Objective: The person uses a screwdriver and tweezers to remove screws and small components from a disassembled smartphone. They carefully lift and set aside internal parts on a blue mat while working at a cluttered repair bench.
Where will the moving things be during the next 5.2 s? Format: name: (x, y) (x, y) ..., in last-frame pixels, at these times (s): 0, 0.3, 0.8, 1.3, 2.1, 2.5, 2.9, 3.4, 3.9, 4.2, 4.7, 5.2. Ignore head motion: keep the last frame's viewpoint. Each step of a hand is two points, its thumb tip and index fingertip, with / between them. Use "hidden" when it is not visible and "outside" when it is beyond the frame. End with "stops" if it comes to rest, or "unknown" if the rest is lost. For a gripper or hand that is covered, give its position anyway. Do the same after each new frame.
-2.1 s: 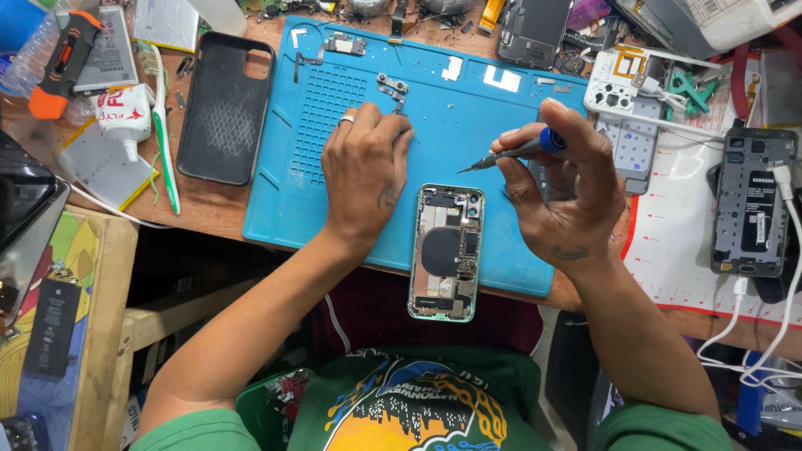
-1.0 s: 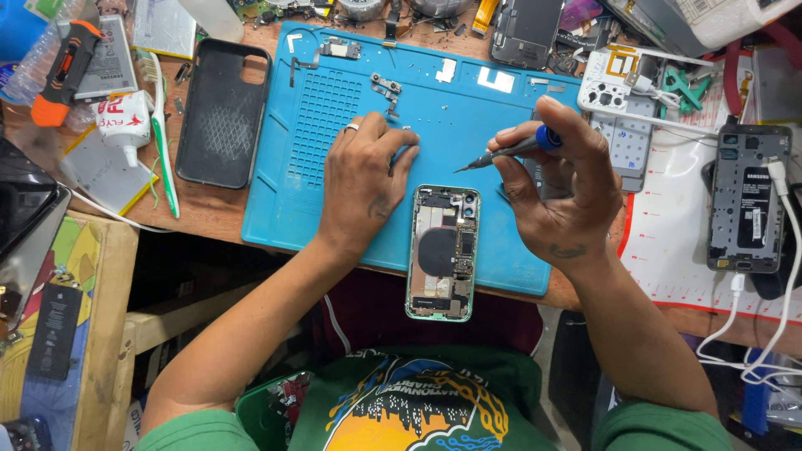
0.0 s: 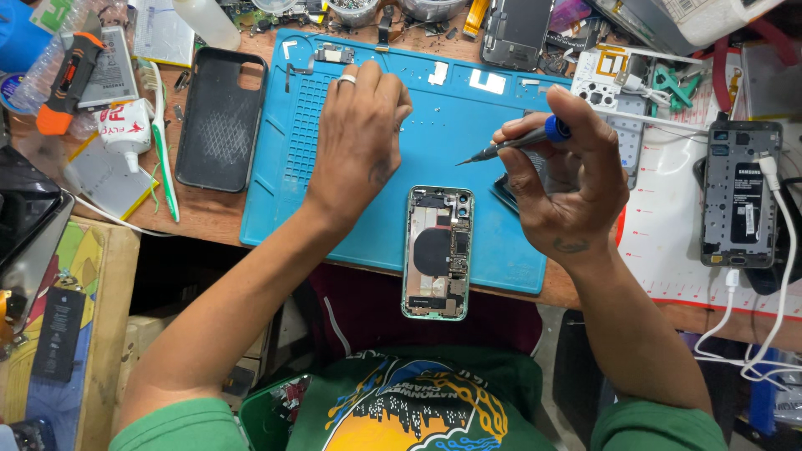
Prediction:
blue-capped precision screwdriver: (516, 143) (518, 142) (520, 140) (525, 139) (531, 134) (530, 134) (528, 132) (523, 136) (513, 136) (490, 215) (473, 200) (441, 210)
left hand: (402, 105)/(395, 110) (392, 118)/(392, 117) (392, 115)/(393, 119) (383, 104)/(390, 99) (387, 127)/(383, 115) (383, 130)/(379, 134) (384, 127)/(378, 134) (390, 152)/(385, 142) (412, 210)/(408, 177) (425, 238)/(412, 173) stops
right hand: (503, 155)/(553, 102) (504, 152)/(556, 98) (507, 150)/(559, 99) (513, 149)/(571, 89) (519, 140)/(579, 86) (519, 142)/(579, 79) (518, 139)/(577, 77) (507, 145)/(566, 86) (498, 155)/(515, 97) (458, 223)/(471, 202) (445, 211)/(478, 213) (430, 211)/(426, 196)

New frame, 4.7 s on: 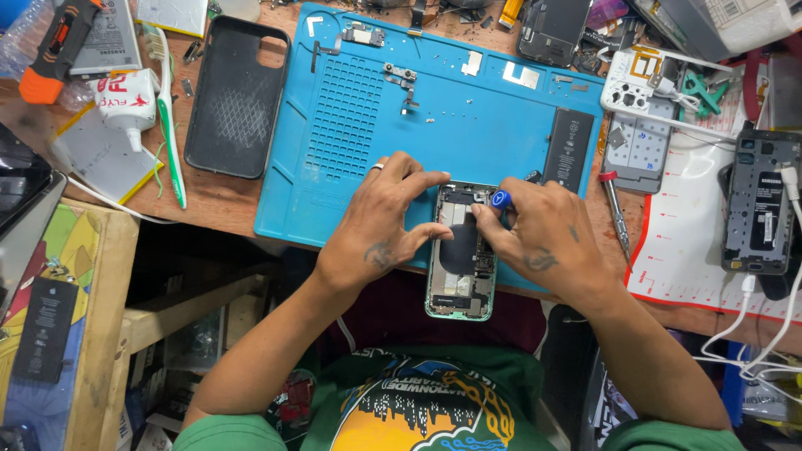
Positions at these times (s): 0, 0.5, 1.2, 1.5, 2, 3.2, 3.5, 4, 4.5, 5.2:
blue-capped precision screwdriver: (503, 203) (470, 212) (513, 198) (473, 211) (467, 207) (497, 236) (491, 240) (491, 239) (486, 243) (485, 253)
right hand: (473, 212)/(506, 217) (458, 212)/(455, 196) (495, 192)/(486, 175) (450, 207)/(464, 196) (443, 204)/(460, 196) (476, 217)/(475, 201) (466, 220)/(451, 204) (461, 214)/(451, 200) (459, 212)/(454, 200) (461, 220)/(452, 209)

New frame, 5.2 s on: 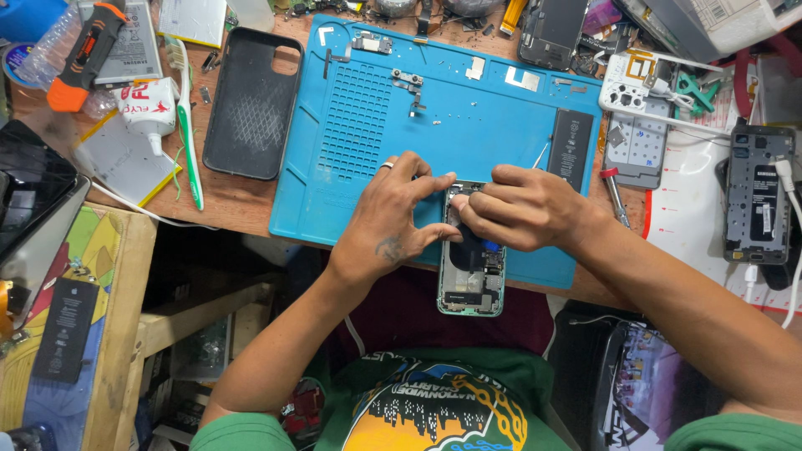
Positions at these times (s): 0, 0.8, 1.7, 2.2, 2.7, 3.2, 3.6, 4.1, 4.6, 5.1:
blue-capped precision screwdriver: (493, 242) (528, 218) (513, 236) (519, 246) (519, 237) (500, 200) (495, 187) (497, 186) (494, 188) (526, 178)
thin black flex cable with metal brackets: hidden hidden hidden hidden (462, 176) (462, 147) (462, 136) stops
left hand: (461, 245)/(452, 177) (465, 246)/(451, 175) (464, 242)/(452, 174) (464, 225)/(450, 175) (458, 188)/(449, 169) (448, 160)/(437, 136) (443, 162)/(440, 145) (443, 163)/(443, 144) (444, 160)/(445, 135) (441, 154)/(445, 136)
right hand: (468, 211)/(460, 200) (487, 232)/(496, 197) (496, 217)/(498, 201) (494, 222)/(496, 203) (493, 214)/(491, 194) (508, 189)/(488, 168) (499, 180)/(484, 165) (503, 182)/(482, 164) (493, 182)/(477, 163) (507, 159)/(501, 147)

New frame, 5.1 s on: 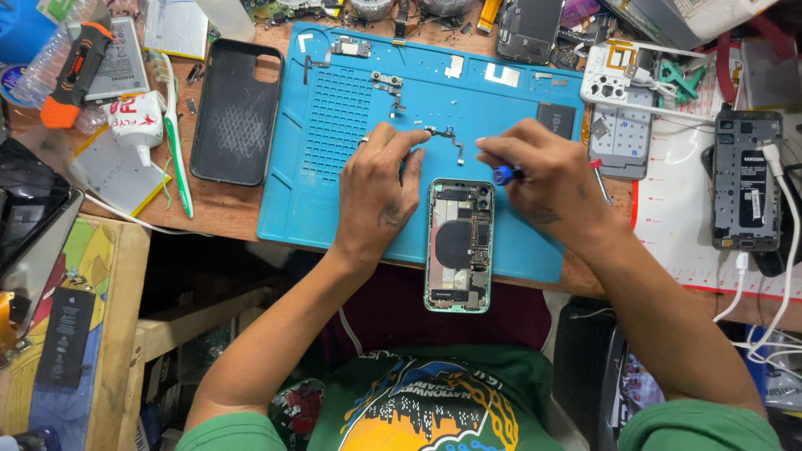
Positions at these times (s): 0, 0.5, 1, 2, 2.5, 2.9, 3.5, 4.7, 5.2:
blue-capped precision screwdriver: (505, 174) (550, 202) (536, 209) (505, 228) (494, 231) (534, 190) (583, 155) (517, 144) (515, 146)
left hand: (421, 153)/(424, 137) (426, 172)/(434, 157) (452, 245)/(443, 188) (465, 242)/(458, 180) (464, 242)/(456, 180) (464, 242)/(456, 178) (456, 233)/(448, 176) (461, 233)/(451, 178) (457, 210)/(458, 192)
right hand: (485, 156)/(479, 145) (526, 189)/(524, 171) (518, 202)/(513, 187) (485, 221)/(488, 196) (481, 221)/(475, 198) (503, 191)/(501, 179) (594, 147)/(564, 151) (508, 141)/(515, 93) (507, 141)/(513, 94)

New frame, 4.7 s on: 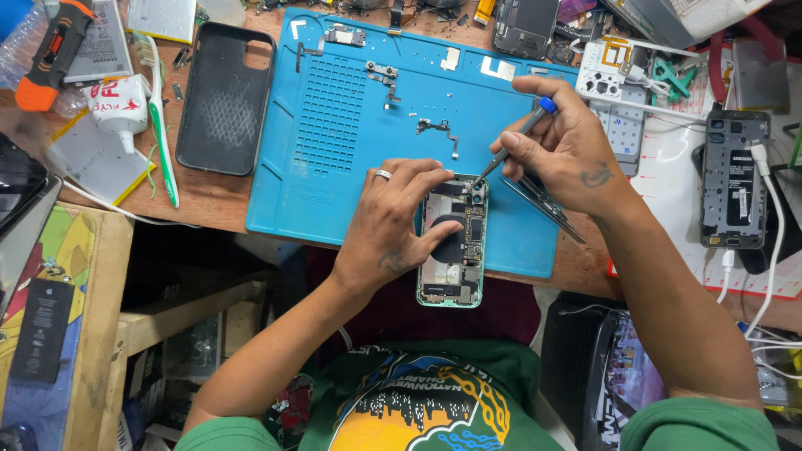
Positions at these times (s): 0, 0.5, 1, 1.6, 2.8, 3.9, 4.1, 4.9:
blue-capped precision screwdriver: (515, 140) (513, 143) (566, 161) (606, 162) (567, 181) (562, 179) (562, 179) (482, 201)
left hand: (456, 230)/(448, 174) (453, 206)/(454, 188) (446, 186)/(444, 184) (433, 166)/(443, 159) (468, 295)/(442, 228) (456, 295)/(434, 241) (461, 298)/(440, 243) (459, 288)/(443, 247)
right hand: (506, 136)/(514, 87) (505, 137)/(512, 88) (551, 165)/(608, 101) (580, 180)/(638, 105) (544, 194)/(592, 136) (544, 188)/(590, 132) (541, 186)/(584, 130) (467, 215)/(469, 182)

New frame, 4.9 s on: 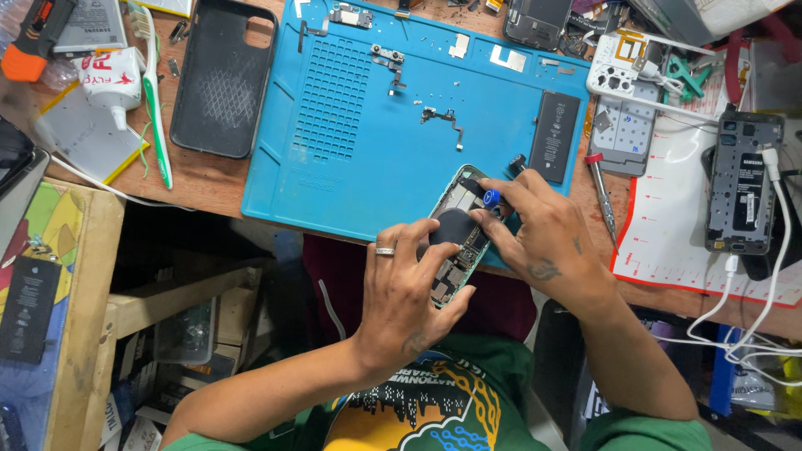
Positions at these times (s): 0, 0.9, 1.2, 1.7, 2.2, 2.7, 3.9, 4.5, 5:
blue-capped precision screwdriver: (494, 202) (537, 182) (530, 197) (534, 222) (546, 216) (519, 229) (508, 207) (593, 155) (556, 146)
left hand: (464, 290)/(451, 248) (470, 291)/(453, 254) (475, 281)/(454, 239) (466, 218)/(478, 205) (472, 217)/(487, 192) (455, 202)/(480, 181) (468, 220)/(483, 181) (438, 190)/(458, 171) (428, 191)/(447, 180)
right hand: (477, 216)/(481, 181) (525, 191)/(522, 169) (523, 203)/(523, 185) (525, 216)/(534, 192) (538, 213)/(549, 188) (504, 225)/(516, 197) (503, 218)/(502, 173) (583, 150)/(583, 142) (546, 151)/(578, 119)

